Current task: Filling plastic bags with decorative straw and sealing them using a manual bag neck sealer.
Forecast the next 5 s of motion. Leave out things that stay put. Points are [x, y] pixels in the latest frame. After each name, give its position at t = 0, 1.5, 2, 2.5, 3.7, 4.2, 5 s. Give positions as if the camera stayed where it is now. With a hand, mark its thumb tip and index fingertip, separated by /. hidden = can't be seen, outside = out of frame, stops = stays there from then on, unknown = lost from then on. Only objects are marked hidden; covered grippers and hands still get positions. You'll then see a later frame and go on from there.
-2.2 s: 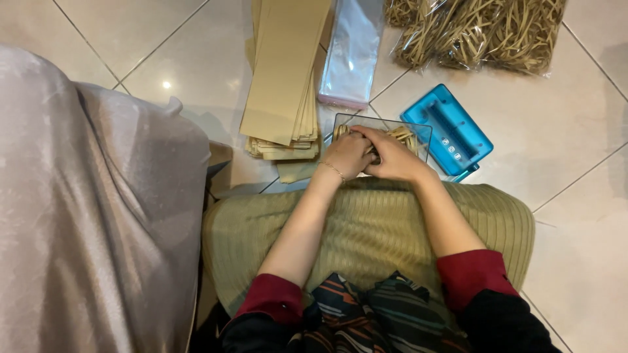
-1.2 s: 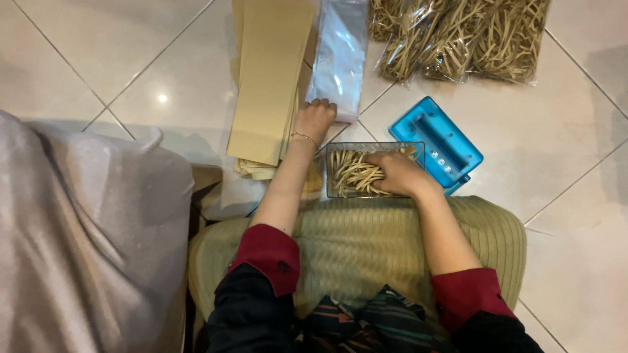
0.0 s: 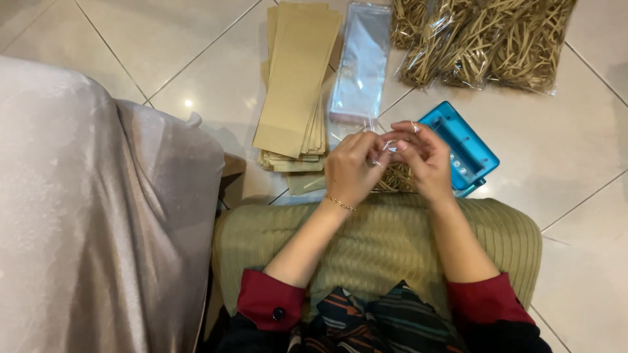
clear plastic bag: [373, 139] [344, 110] [343, 109] [323, 117] [319, 126] [278, 113] [292, 110]
bunch of tan paper straw: [394, 176] [394, 176] [394, 176] [394, 176] [394, 176] [374, 164] [375, 164]
left hand: [386, 154]/[381, 154] [351, 113]/[341, 98] [351, 112]/[341, 98] [339, 115]/[327, 102] [365, 124]/[340, 95] [313, 104]/[293, 84] [350, 110]/[332, 88]

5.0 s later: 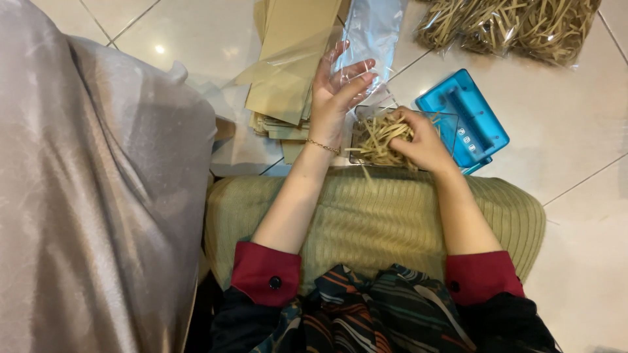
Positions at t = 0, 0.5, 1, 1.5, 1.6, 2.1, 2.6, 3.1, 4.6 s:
clear plastic bag: [304, 71] [321, 78] [335, 81] [356, 67] [358, 70] [389, 101] [388, 102] [385, 101] [398, 94]
bunch of tan paper straw: [385, 139] [396, 146] [400, 133] [408, 132] [409, 131] [415, 131] [413, 130] [416, 128] [426, 119]
left hand: [371, 75]/[348, 45] [367, 76]/[334, 47] [391, 89]/[366, 59] [398, 88]/[331, 45] [413, 110]/[396, 51] [401, 111]/[412, 81] [391, 115]/[408, 99] [392, 108]/[399, 88] [426, 121]/[426, 99]
right hand: [395, 141]/[390, 128] [405, 152]/[402, 146] [402, 133]/[398, 115] [411, 128]/[408, 106] [412, 125]/[410, 104] [413, 121]/[422, 116] [414, 119]/[424, 109] [423, 113]/[429, 96] [418, 114]/[426, 115]

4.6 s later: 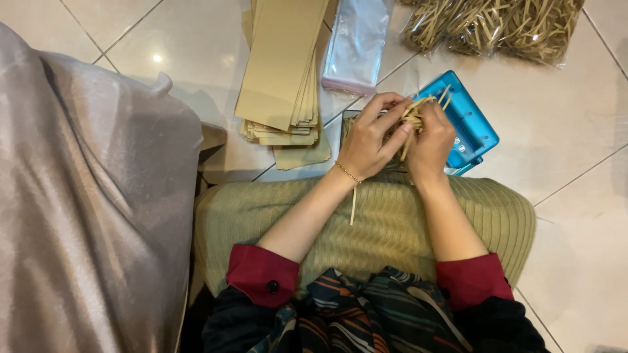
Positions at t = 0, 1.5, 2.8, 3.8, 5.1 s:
clear plastic bag: [383, 98] [353, 68] [361, 60] [366, 86] [362, 81]
bunch of tan paper straw: [412, 122] [392, 131] [400, 137] [397, 133] [382, 118]
left hand: [411, 124]/[411, 102] [377, 100]/[386, 95] [387, 101]/[371, 80] [397, 114]/[364, 90] [384, 100]/[364, 83]
right hand: [406, 116]/[413, 117] [395, 114]/[410, 110] [413, 107]/[433, 103] [407, 118]/[431, 113] [382, 131]/[397, 106]

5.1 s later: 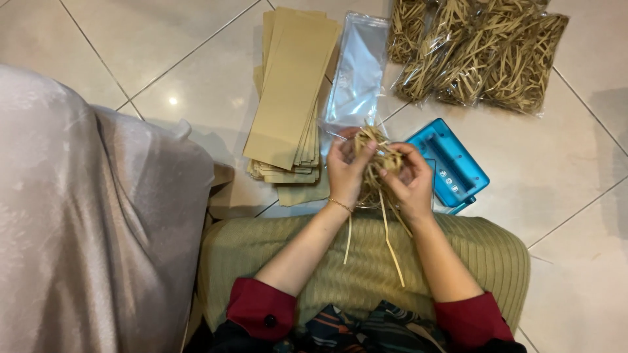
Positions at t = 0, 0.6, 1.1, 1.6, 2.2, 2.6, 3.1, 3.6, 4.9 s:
clear plastic bag: [358, 127] [384, 127] [395, 114] [312, 112] [319, 86] [291, 93] [310, 91] [303, 92] [285, 95]
bunch of tan paper straw: [377, 160] [385, 160] [394, 157] [370, 173] [377, 162] [357, 156] [367, 148] [365, 150] [336, 131]
left hand: [378, 144]/[360, 129] [399, 158]/[384, 141] [407, 167]/[390, 142] [307, 109]/[289, 90] [399, 156]/[382, 130] [349, 126]/[331, 110] [394, 153]/[373, 131] [382, 139]/[351, 126] [360, 128]/[333, 118]
right hand: [377, 171]/[390, 149] [391, 156]/[421, 143] [405, 155]/[406, 152] [389, 169]/[390, 160] [395, 165]/[399, 161] [365, 177]/[393, 144] [378, 174]/[382, 155] [391, 156]/[405, 155] [358, 183]/[379, 140]

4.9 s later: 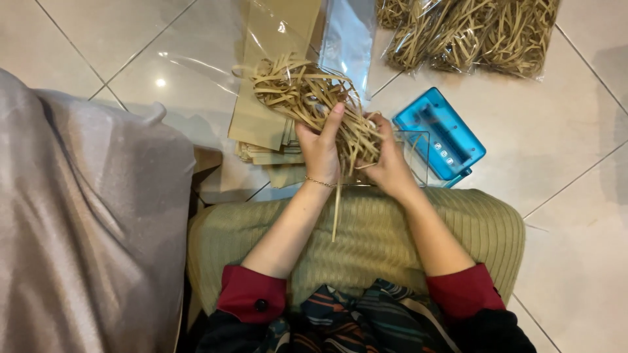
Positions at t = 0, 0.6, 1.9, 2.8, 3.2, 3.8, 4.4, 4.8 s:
clear plastic bag: [265, 69] [301, 74] [282, 84] [297, 85] [317, 91] [337, 97] [307, 101] [307, 95]
bunch of tan paper straw: [322, 106] [348, 115] [306, 98] [316, 100] [336, 107] [347, 111] [321, 110] [313, 101]
left hand: [347, 102]/[318, 93] [380, 124]/[354, 101] [351, 95]/[330, 96] [385, 128]/[365, 103] [371, 132]/[360, 107] [384, 137]/[360, 106] [317, 110]/[312, 101] [293, 114]/[299, 103]
right hand: [349, 161]/[369, 114] [381, 134]/[386, 135] [357, 181]/[404, 91] [401, 164]/[390, 132] [422, 128]/[406, 124] [412, 141]/[394, 143] [460, 129]/[441, 104] [379, 148]/[389, 140]

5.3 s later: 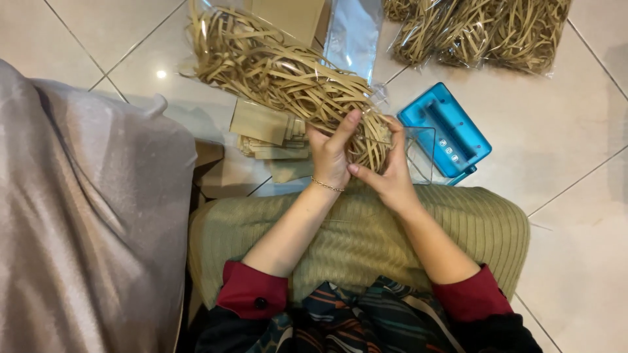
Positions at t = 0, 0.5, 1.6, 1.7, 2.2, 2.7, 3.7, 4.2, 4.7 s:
clear plastic bag: [280, 74] [313, 83] [363, 98] [345, 98] [294, 85] [271, 91] [294, 94] [280, 97] [288, 72]
bunch of tan paper straw: [292, 83] [323, 90] [365, 108] [350, 106] [302, 92] [279, 97] [296, 97] [284, 99] [293, 75]
left hand: [364, 108]/[333, 89] [394, 137]/[365, 101] [420, 167]/[402, 130] [403, 147]/[382, 119] [366, 114]/[335, 100] [362, 114]/[327, 94] [364, 117]/[341, 99] [359, 113]/[325, 97] [363, 105]/[334, 82]
right hand: [353, 164]/[385, 116] [397, 133]/[414, 133] [403, 140]/[454, 100] [389, 141]/[431, 97] [417, 131]/[427, 131] [385, 143]/[425, 119] [406, 133]/[405, 123] [362, 153]/[380, 137] [429, 139]/[418, 132]

